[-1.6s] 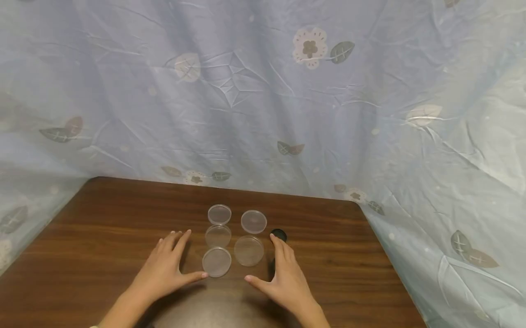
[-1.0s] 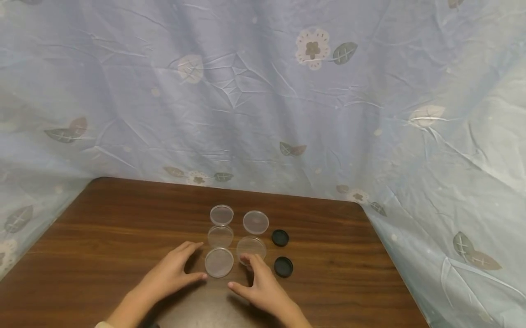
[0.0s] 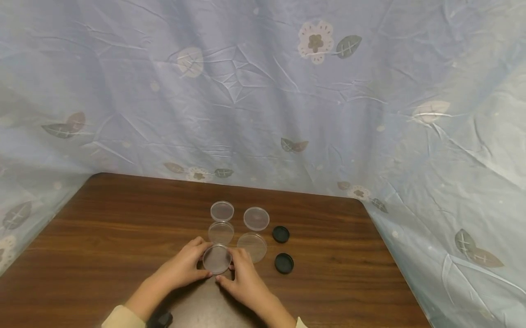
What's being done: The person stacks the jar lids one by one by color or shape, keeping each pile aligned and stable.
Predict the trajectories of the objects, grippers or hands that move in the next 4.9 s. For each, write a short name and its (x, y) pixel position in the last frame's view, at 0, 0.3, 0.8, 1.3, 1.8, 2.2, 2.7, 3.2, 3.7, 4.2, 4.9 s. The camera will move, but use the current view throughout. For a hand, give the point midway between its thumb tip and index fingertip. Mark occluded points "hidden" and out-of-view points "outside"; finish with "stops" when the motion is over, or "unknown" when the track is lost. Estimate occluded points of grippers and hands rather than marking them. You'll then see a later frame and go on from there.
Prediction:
clear round lid: (217, 259) (217, 259) (216, 259) (215, 261) (211, 273) (208, 283) (208, 285) (208, 284) (204, 284) stops
left hand: (213, 259) (214, 259) (213, 260) (212, 263) (209, 276) (205, 286) (205, 287) (205, 287) (202, 287) (200, 286) (198, 283)
right hand: (220, 263) (220, 260) (220, 259) (220, 262) (215, 273) (211, 283) (211, 285) (210, 285) (208, 284) (206, 284) (211, 278)

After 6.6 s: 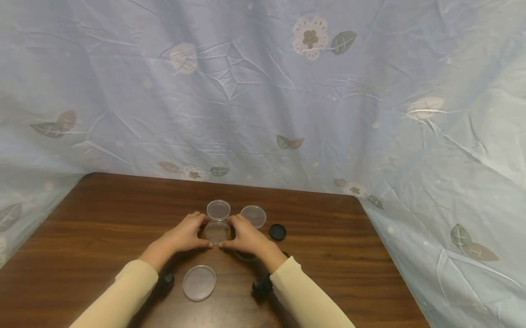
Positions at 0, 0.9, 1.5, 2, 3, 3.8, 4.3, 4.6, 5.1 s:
clear round lid: (217, 231) (218, 233) (217, 239) (214, 248) (204, 264) (198, 272) (198, 275) stops
left hand: (213, 233) (216, 232) (213, 238) (211, 247) (202, 264) (198, 272) (198, 276) stops
right hand: (222, 233) (222, 233) (221, 239) (218, 248) (209, 265) (203, 273) stops

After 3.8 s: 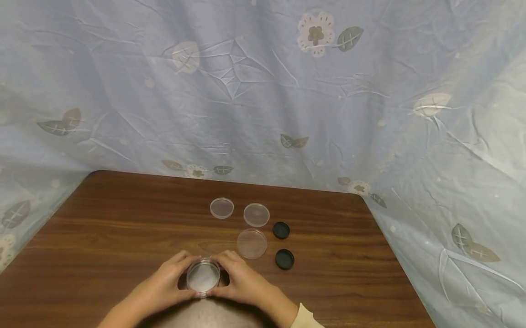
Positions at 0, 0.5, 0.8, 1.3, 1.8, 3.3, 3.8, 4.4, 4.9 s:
clear round lid: (203, 275) (203, 278) (203, 279) (204, 280) (204, 280) (203, 281) (208, 292) stops
left hand: (203, 275) (203, 279) (203, 279) (203, 280) (204, 281) (202, 280) (191, 250) (199, 229) (208, 218)
right hand: (207, 275) (208, 277) (208, 277) (207, 279) (207, 279) (211, 278) (232, 251) (240, 226) (234, 217)

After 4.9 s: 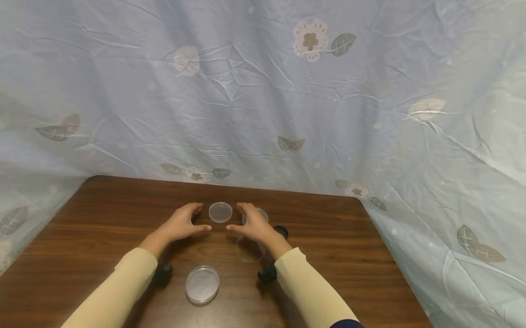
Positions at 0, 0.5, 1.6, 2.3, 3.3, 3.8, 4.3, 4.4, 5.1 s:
clear round lid: (220, 212) (220, 212) (220, 215) (219, 218) (219, 223) (216, 231) (215, 238) (215, 240) (213, 254)
left hand: (206, 215) (213, 210) (218, 216) (216, 219) (216, 224) (213, 231) (212, 239) (212, 241) (209, 254)
right hand: (231, 214) (227, 210) (222, 215) (221, 219) (221, 223) (218, 230) (218, 239) (218, 241) (216, 254)

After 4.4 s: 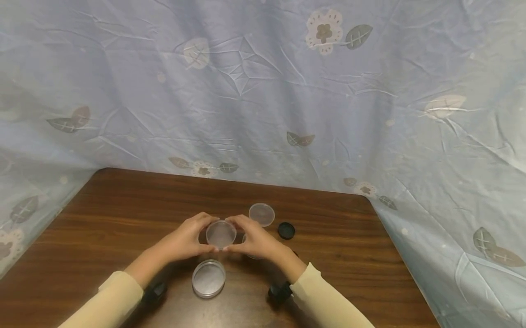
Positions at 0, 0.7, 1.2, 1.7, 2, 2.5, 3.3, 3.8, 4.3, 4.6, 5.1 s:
clear round lid: (221, 234) (218, 247) (215, 258) (213, 266) (211, 271) (209, 274) stops
left hand: (218, 234) (216, 247) (213, 258) (211, 266) (211, 270) (210, 275) stops
right hand: (224, 234) (222, 247) (218, 257) (216, 265) (215, 269) (213, 274) stops

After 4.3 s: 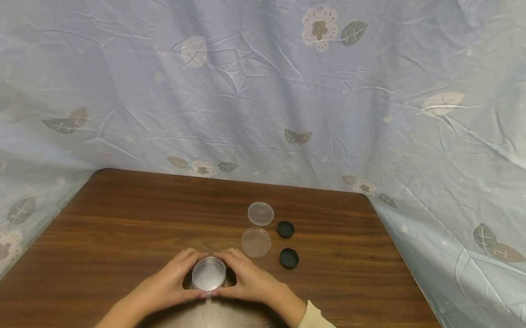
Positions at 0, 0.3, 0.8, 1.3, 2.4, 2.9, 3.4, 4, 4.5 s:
left hand: (210, 274) (210, 274) (207, 276) (208, 275) (202, 257) (219, 221) (239, 228) (251, 240) (249, 241)
right hand: (212, 273) (212, 273) (210, 274) (209, 274) (231, 254) (255, 239) (262, 237) (260, 240) (258, 242)

